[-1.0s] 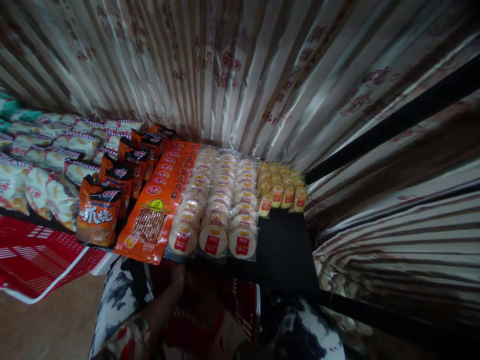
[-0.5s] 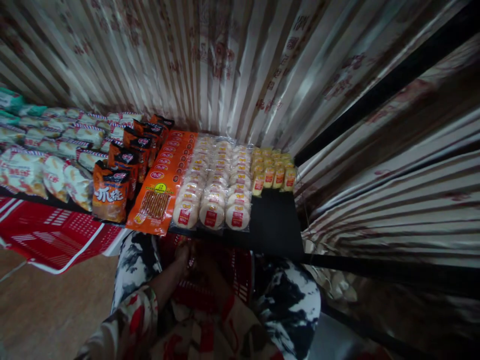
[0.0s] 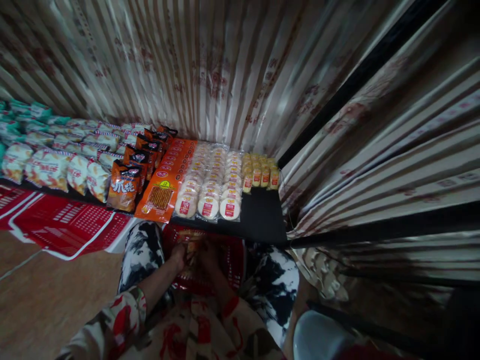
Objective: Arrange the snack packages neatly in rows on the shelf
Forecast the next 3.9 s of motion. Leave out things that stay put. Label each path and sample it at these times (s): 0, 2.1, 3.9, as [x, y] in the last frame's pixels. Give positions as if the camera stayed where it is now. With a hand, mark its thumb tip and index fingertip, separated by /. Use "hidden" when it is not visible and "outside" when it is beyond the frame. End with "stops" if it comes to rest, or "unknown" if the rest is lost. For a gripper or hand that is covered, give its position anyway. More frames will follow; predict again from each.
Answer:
small yellow snack packet with red label: [192, 252] [254, 225] [260, 185]
left hand: [189, 245]/[190, 241] [248, 228]/[249, 220] [260, 194]/[251, 188]
right hand: [198, 242]/[194, 242] [252, 231]/[255, 221] [259, 192]/[264, 184]

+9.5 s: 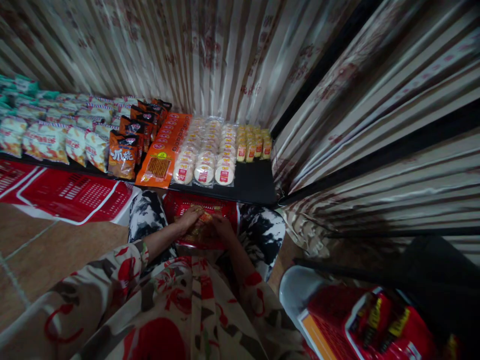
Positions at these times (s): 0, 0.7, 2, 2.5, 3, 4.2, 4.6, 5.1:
small yellow snack packet with red label: [205, 217] [220, 210] [249, 182] [257, 171] [262, 166] [263, 153] stops
left hand: [203, 212]/[205, 212] [215, 213]/[218, 214] [246, 191]/[248, 187] unknown

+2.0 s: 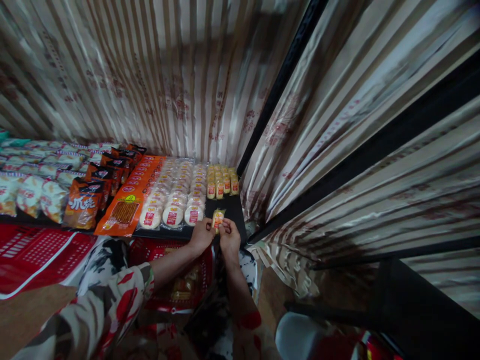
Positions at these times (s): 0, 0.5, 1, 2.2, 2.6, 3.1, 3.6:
small yellow snack packet with red label: [217, 220] [224, 208] [229, 203] [229, 189] stops
right hand: [221, 224]/[221, 221] [225, 214]/[227, 208] [227, 207]/[232, 201] [228, 195]/[228, 193] [229, 197]/[227, 194] [230, 199]/[229, 196] [226, 215]/[225, 209]

